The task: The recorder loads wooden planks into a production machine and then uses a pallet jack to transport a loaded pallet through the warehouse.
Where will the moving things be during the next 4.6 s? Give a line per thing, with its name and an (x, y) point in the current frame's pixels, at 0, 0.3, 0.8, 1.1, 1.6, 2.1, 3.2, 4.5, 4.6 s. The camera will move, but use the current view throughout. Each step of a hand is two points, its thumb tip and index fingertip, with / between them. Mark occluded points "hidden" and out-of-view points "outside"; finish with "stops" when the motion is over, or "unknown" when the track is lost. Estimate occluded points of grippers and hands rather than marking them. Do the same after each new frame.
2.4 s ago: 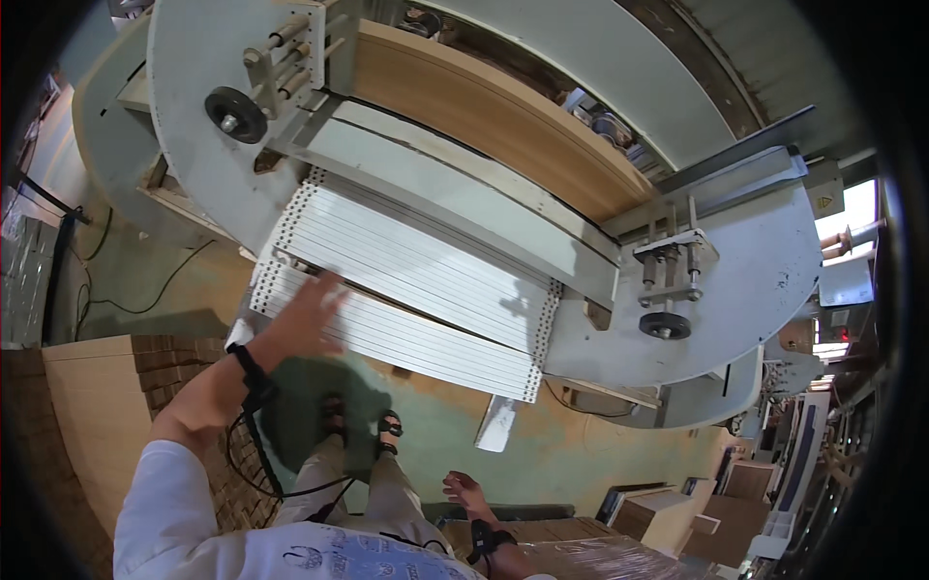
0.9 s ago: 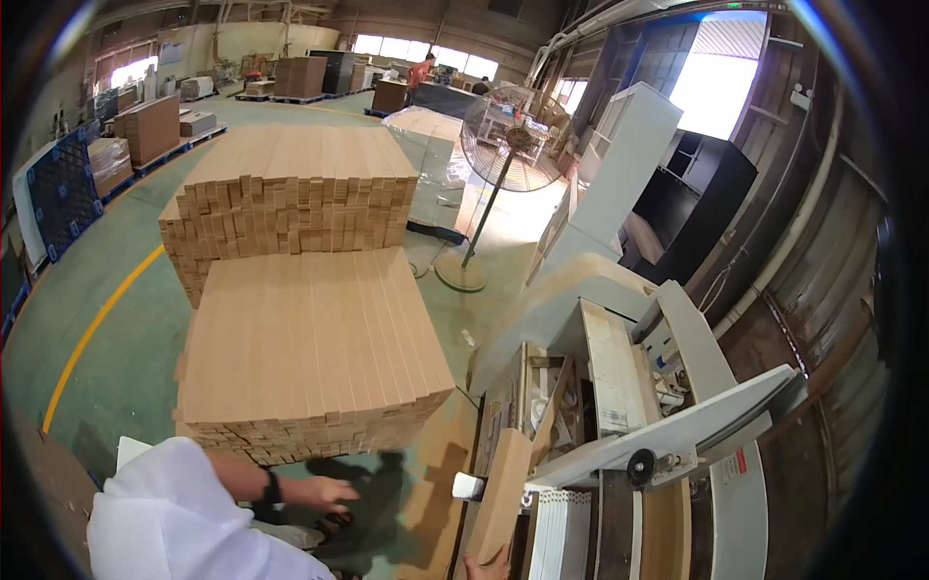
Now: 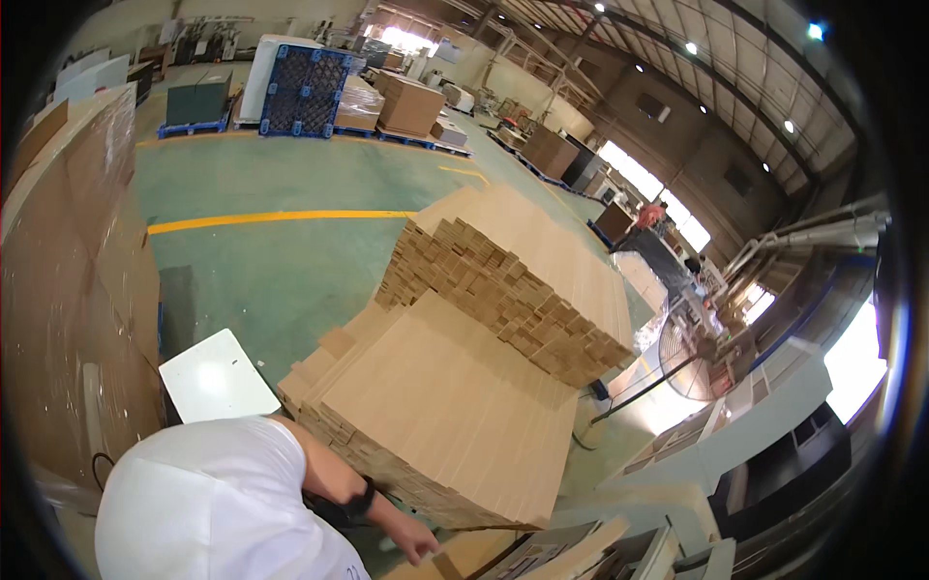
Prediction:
long light-brown wooden plank: (578, 555) (553, 445) (438, 188) (438, 169) (409, 183) (406, 146) (452, 186) (448, 194) (448, 194)
left hand: (410, 558)/(426, 549) (475, 519)/(499, 462) (438, 221)/(445, 208) (437, 188)/(441, 193) (391, 205)/(391, 201) (396, 167)/(397, 157) (448, 192)/(449, 207) (291, 310)/(299, 314) (280, 318)/(291, 320)
right hand: outside (521, 473)/(548, 457) (444, 316)/(446, 323) (404, 353)/(429, 355) (407, 348)/(430, 345) (405, 352)/(429, 347) (395, 347)/(419, 347) (412, 345)/(434, 340) unknown

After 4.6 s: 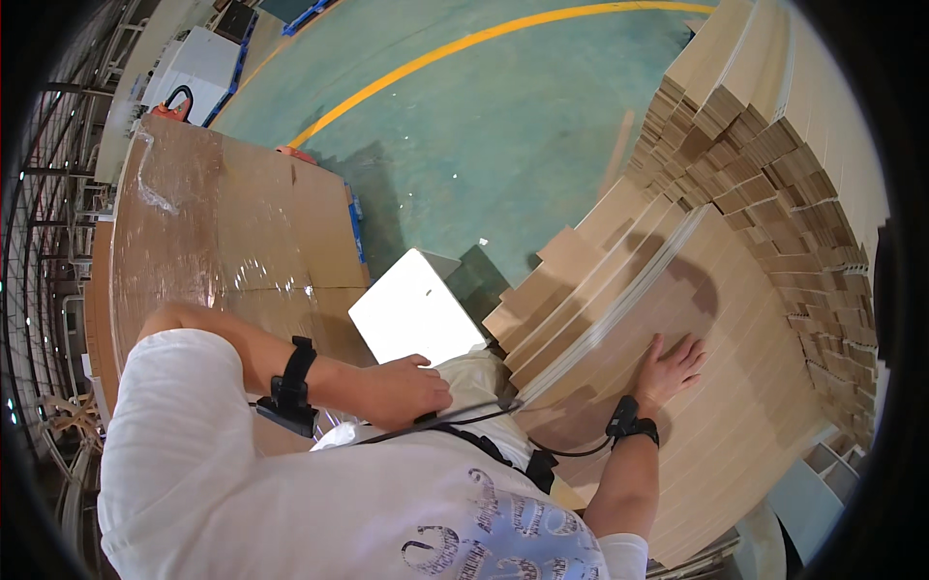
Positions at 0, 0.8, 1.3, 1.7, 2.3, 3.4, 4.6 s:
long light-brown wooden plank: (742, 46) (742, 46) (742, 46) (742, 46) (750, 49) (764, 54) (738, 53)
left hand: (411, 419)/(431, 412) (442, 438)/(483, 410) (370, 405)/(376, 407) (575, 89)/(566, 67) (712, 124)/(728, 64) (767, 78)/(756, 83) (705, 115)/(707, 83)

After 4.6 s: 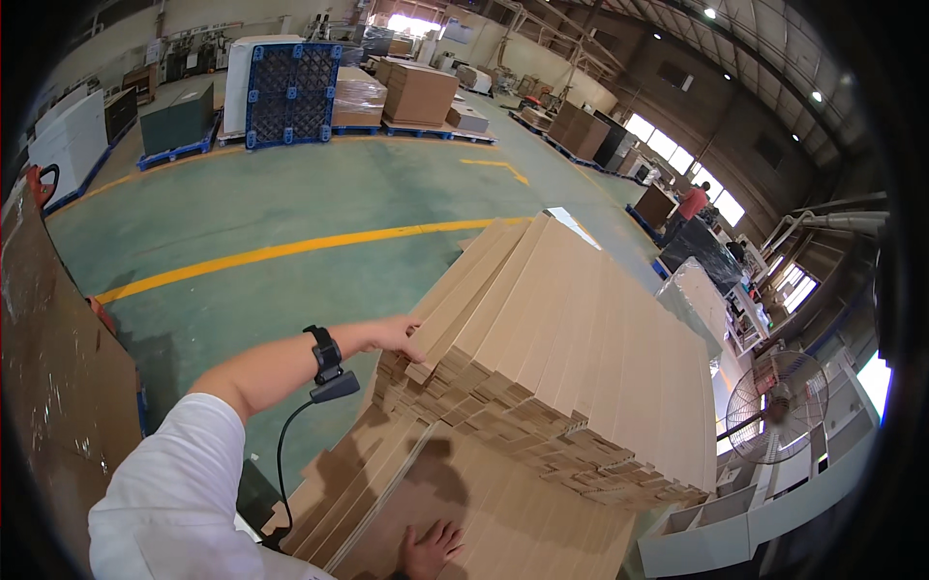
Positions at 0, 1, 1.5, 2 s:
long light-brown wooden plank: (464, 297) (482, 294) (464, 302) (434, 289)
left hand: (427, 361)/(435, 328) (462, 351)/(457, 331) (425, 381)/(441, 341) (395, 372)/(406, 349)

